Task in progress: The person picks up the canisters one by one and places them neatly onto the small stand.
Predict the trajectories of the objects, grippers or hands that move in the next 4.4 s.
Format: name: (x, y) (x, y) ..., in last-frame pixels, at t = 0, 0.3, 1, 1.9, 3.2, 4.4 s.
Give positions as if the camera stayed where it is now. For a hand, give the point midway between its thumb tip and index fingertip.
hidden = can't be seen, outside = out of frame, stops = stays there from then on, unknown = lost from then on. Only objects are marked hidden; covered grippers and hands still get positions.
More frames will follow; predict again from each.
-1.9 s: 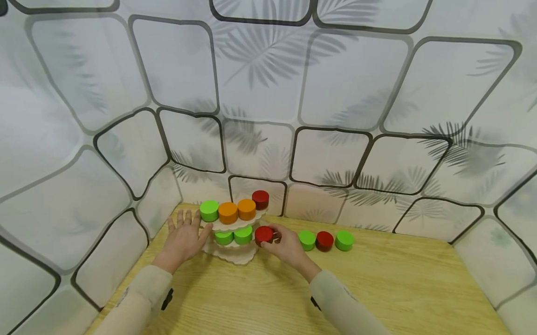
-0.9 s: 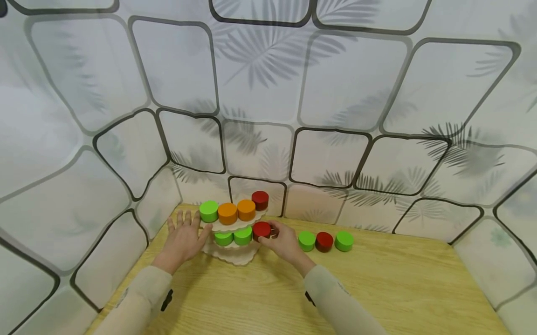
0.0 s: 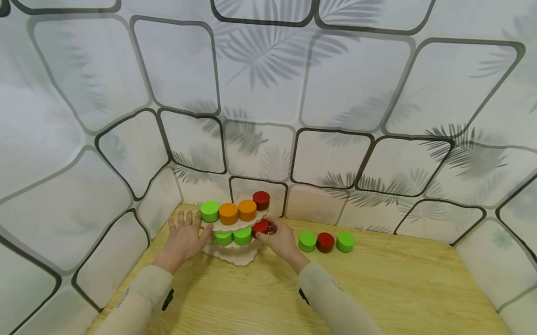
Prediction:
right hand: (259, 226) (258, 224) (257, 223) (269, 226) (305, 232) (299, 240)

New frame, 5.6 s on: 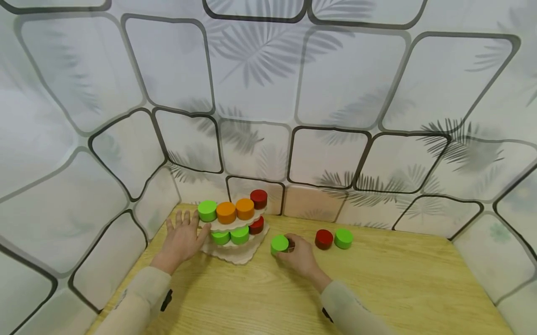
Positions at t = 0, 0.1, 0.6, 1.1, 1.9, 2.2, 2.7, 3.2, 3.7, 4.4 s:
green round canister: (279, 245) (276, 247) (260, 253) (247, 255) (242, 255) (237, 255) (233, 255) stops
right hand: (280, 244) (276, 246) (258, 254) (246, 255) (244, 255) (241, 256) (236, 257) (233, 257) (232, 258) (257, 245)

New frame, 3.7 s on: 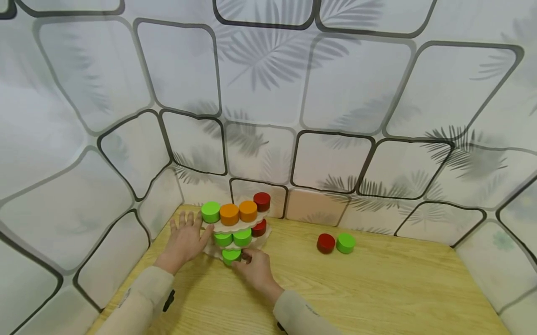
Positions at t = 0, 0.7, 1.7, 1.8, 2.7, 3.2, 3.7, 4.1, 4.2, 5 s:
red round canister: (326, 243) (326, 243) (326, 243) (326, 243) (327, 241) (327, 242) (325, 243) (320, 244) (313, 245) (286, 248)
right hand: (234, 260) (260, 247) (308, 234) (312, 234) (325, 236) (325, 237) (325, 240) (320, 242) (314, 243) (286, 246)

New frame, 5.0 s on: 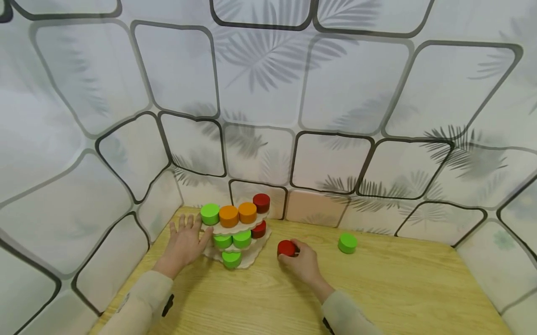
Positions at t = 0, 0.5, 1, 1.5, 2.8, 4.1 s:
red round canister: (286, 249) (274, 249) (263, 252) (258, 254) (250, 255) (248, 253)
right hand: (286, 247) (273, 248) (261, 251) (254, 253) (248, 254) (247, 252)

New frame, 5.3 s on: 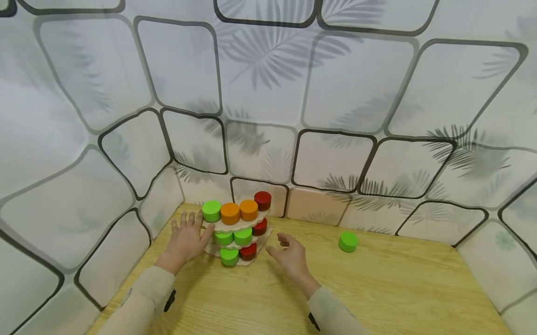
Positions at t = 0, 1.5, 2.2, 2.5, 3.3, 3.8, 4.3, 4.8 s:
green round canister: (348, 242) (348, 242) (348, 242) (349, 242) (348, 241) (340, 241) (320, 242) (295, 242)
right hand: (273, 240) (339, 236) (351, 237) (351, 239) (350, 240) (341, 241) (321, 240) (296, 241)

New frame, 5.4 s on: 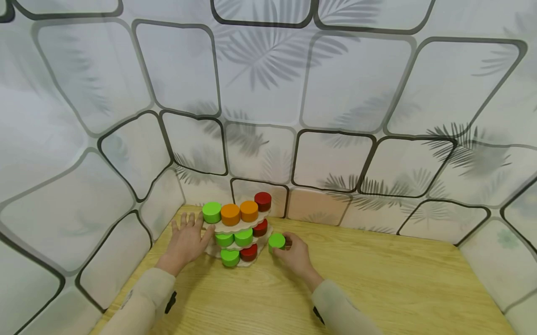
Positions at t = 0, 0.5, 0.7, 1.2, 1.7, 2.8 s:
green round canister: (277, 243) (270, 242) (268, 241) (265, 240) stops
right hand: (277, 241) (269, 241) (268, 240) (263, 240) stops

